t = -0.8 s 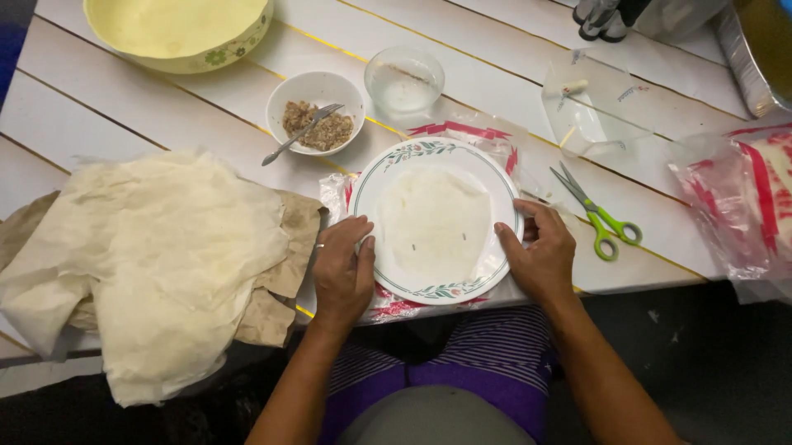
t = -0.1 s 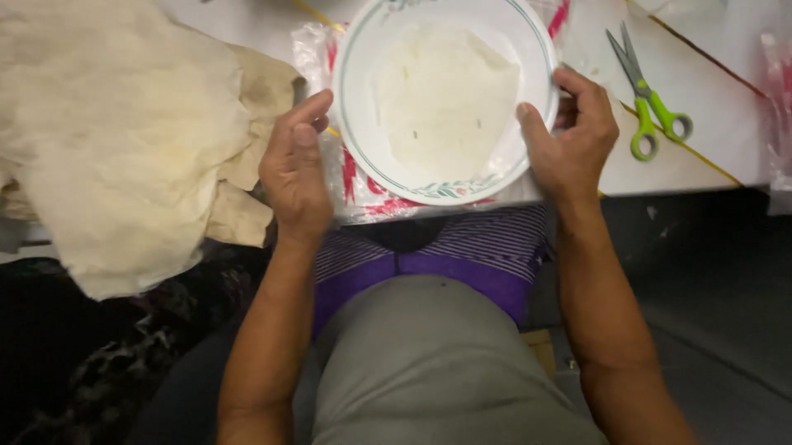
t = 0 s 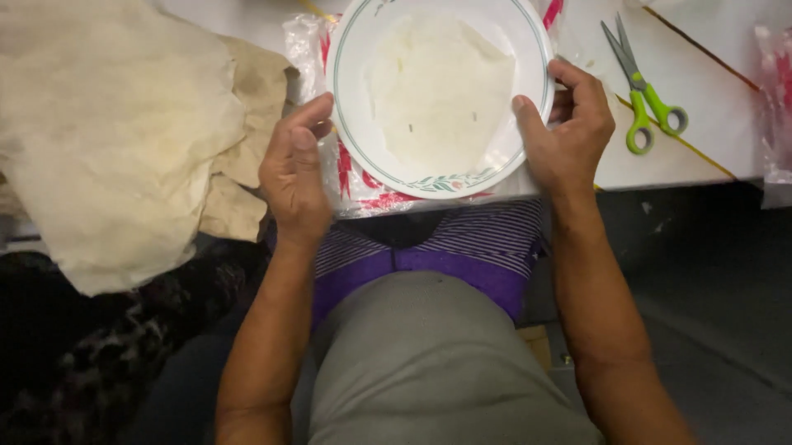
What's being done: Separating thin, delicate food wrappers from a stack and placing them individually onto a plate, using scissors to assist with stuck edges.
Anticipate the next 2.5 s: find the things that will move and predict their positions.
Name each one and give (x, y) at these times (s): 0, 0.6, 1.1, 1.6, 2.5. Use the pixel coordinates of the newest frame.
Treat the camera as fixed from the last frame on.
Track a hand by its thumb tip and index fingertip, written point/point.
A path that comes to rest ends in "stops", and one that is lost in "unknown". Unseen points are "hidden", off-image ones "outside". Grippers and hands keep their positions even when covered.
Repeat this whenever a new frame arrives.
left hand: (303, 134)/(326, 104) (396, 270)/(410, 236) (407, 288)/(412, 275) (322, 155)/(323, 151) (336, 124)/(331, 118)

